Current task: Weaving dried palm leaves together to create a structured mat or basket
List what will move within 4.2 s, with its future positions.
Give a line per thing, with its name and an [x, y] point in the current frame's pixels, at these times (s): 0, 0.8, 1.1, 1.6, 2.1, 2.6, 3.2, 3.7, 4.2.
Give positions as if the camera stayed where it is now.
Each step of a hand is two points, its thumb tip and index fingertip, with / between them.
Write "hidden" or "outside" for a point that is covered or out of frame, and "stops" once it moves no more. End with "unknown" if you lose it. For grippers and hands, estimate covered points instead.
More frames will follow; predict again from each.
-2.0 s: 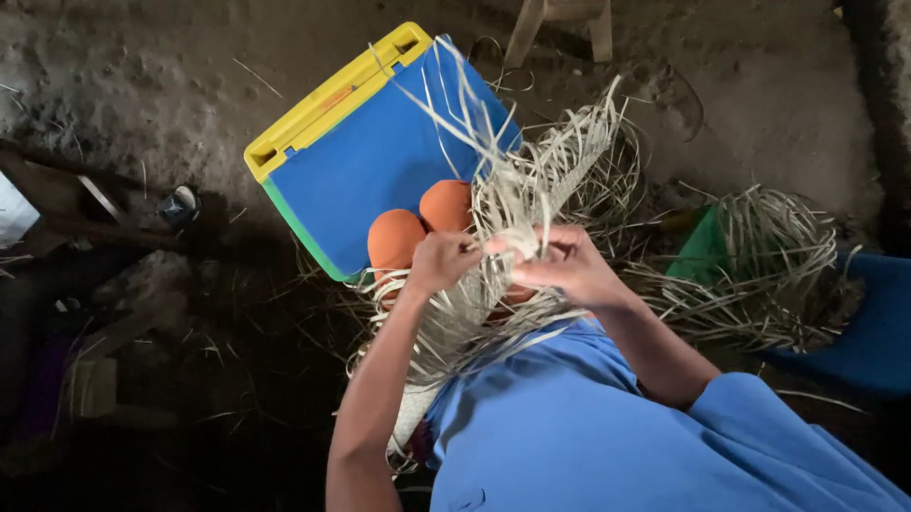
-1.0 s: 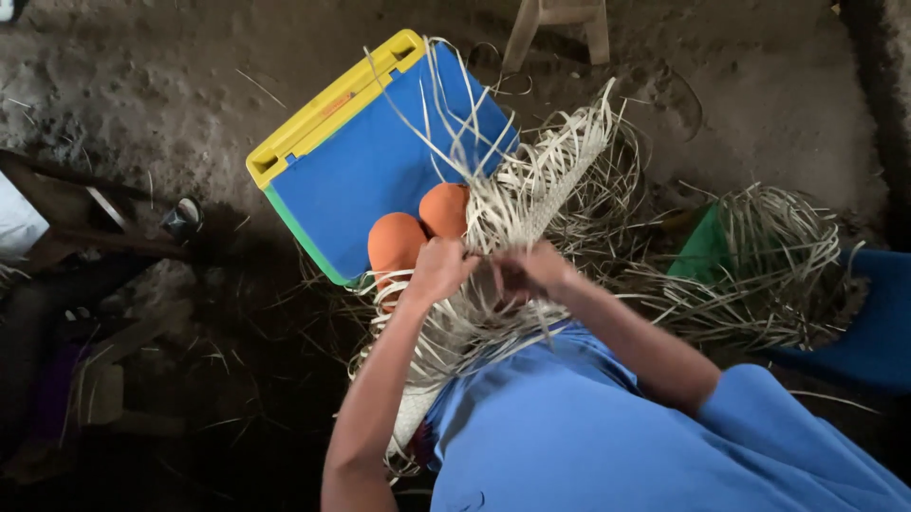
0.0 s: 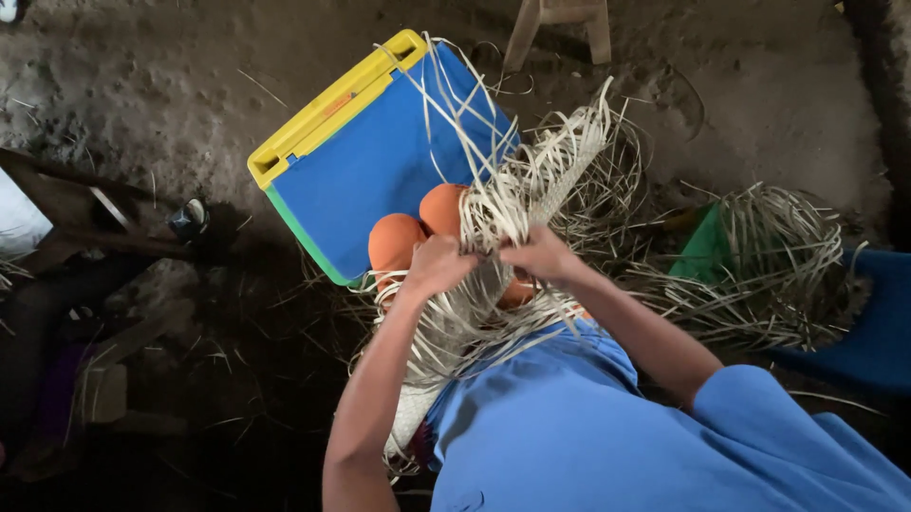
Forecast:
left hand: [476, 260]/[455, 274] [484, 259]/[465, 264] [489, 259]/[464, 268] [481, 260]/[461, 271] [494, 262]/[474, 266] [499, 251]/[477, 259] [482, 253]/[470, 266] [494, 251]/[475, 260] [490, 259]/[470, 265]
right hand: [495, 254]/[501, 256] [525, 298]/[524, 286] [504, 281]/[507, 283] [491, 253]/[502, 260] [496, 242]/[501, 243] [504, 283]/[505, 286] [508, 267]/[522, 265] [502, 277]/[513, 293] [515, 271]/[518, 276]

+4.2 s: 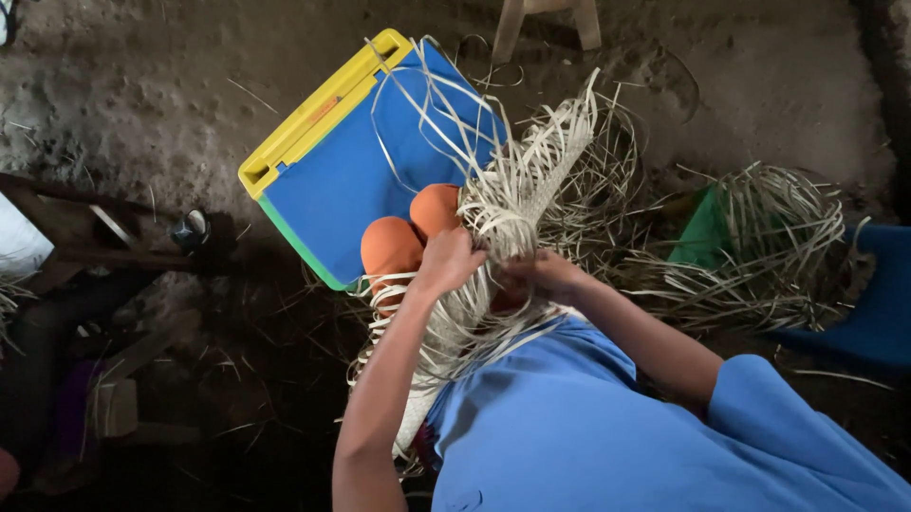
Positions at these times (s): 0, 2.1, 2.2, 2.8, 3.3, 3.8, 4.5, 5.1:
left hand: [482, 258]/[462, 265] [484, 156]/[508, 156] [467, 137]/[479, 144] [579, 44]/[587, 30] [648, 256]/[626, 241] [521, 239]/[540, 223] [523, 208]/[507, 221] [509, 193]/[528, 194]
right hand: [507, 268]/[511, 274] [509, 246]/[508, 240] [519, 245]/[510, 233] [514, 249]/[514, 234] [535, 247]/[539, 230] [538, 272]/[548, 276] [563, 275]/[568, 282] [582, 254]/[590, 253]

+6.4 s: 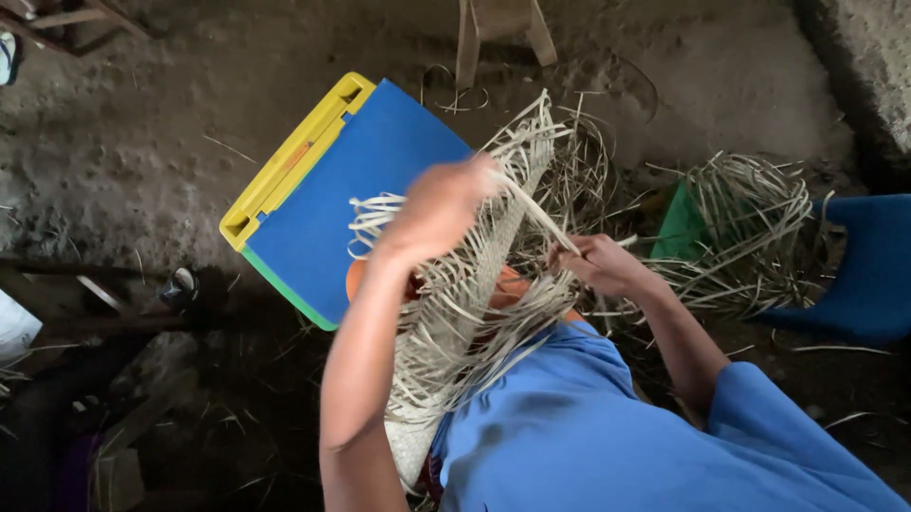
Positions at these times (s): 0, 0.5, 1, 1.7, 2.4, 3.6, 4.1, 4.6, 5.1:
single dried palm strip: hidden hidden hidden hidden hidden [523, 70] [530, 102] [673, 128] hidden
left hand: [483, 186]/[493, 187] [473, 166]/[494, 155] [399, 141]/[387, 135] [570, 253]/[546, 246] [374, 169]/[358, 181] [435, 262]/[441, 248] [441, 261]/[448, 249] [437, 265]/[443, 251] [430, 256]/[444, 246]
right hand: [565, 259]/[557, 264] [544, 263]/[536, 263] [554, 238]/[551, 237] [524, 276]/[527, 295] [562, 172]/[542, 193] [529, 100]/[525, 81] [530, 115]/[533, 98] [660, 132]/[684, 135] [529, 228]/[526, 222]

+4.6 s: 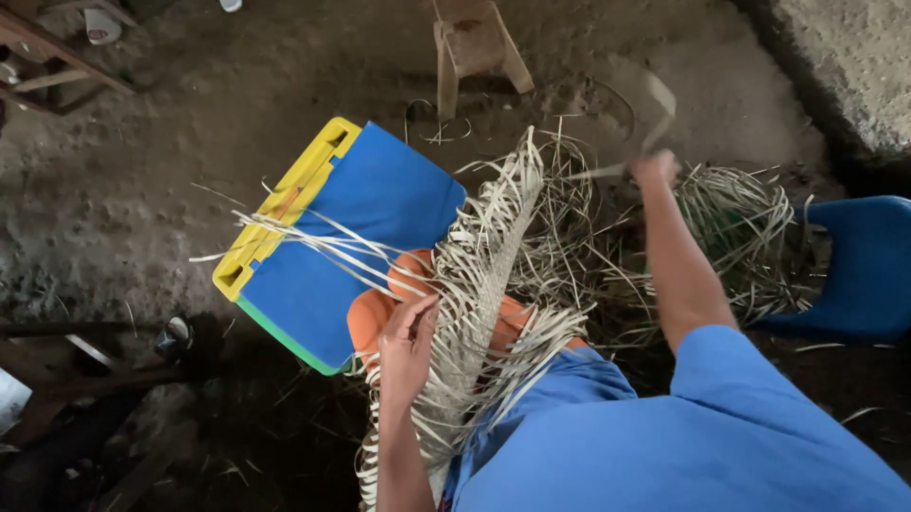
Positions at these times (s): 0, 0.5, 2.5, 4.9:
partly woven palm leaf mat: [471, 310] [469, 317] [463, 329] [465, 331]
right hand: [636, 154]/[659, 156] [519, 263]/[515, 257] [483, 290]/[469, 287] [492, 286]/[489, 278]

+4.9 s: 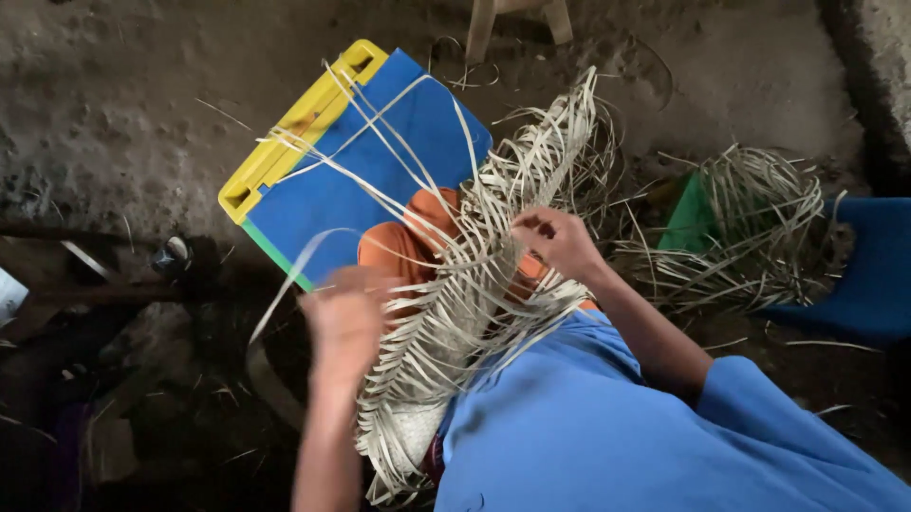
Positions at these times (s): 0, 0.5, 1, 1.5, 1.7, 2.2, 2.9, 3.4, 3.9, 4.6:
partly woven palm leaf mat: [480, 279] [490, 266] stops
left hand: [373, 287]/[370, 269] [485, 260]/[471, 260] [476, 258]/[474, 262] [468, 263]/[464, 266] [465, 266]/[463, 268] [474, 258]/[476, 265] [477, 257]/[473, 261] [477, 263]/[476, 263] [480, 264]/[475, 263] [486, 256]/[483, 262]
right hand: [513, 237]/[511, 228] [512, 241]/[510, 234] [480, 244]/[480, 253] [476, 250]/[478, 246] [479, 250]/[482, 248] [489, 273]/[491, 276] [490, 276]/[492, 284] [485, 226]/[499, 246] [483, 245]/[494, 250] [494, 278]/[497, 266]

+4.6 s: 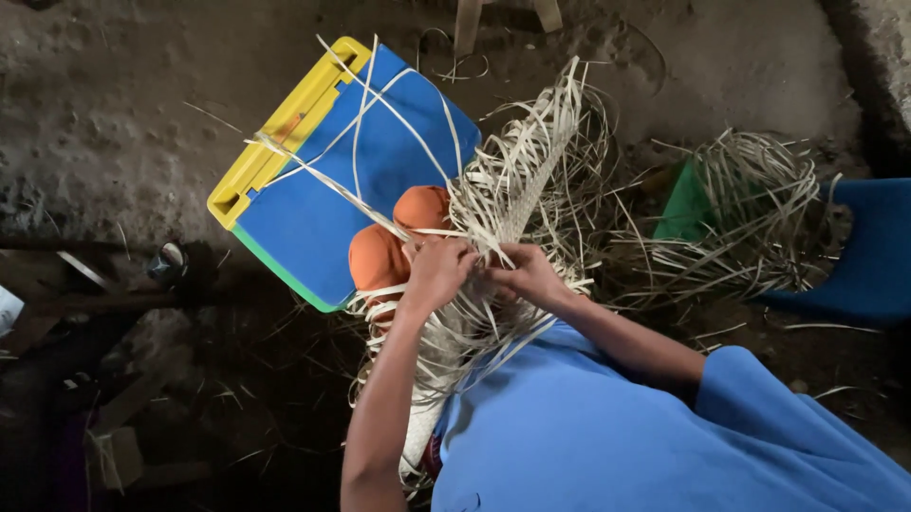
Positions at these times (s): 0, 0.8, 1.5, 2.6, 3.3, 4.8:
right hand: [481, 279]/[484, 266] [478, 274]/[490, 283] [485, 237]/[513, 256] [499, 261]/[502, 252] [495, 261]/[497, 266] [500, 257]/[504, 260]

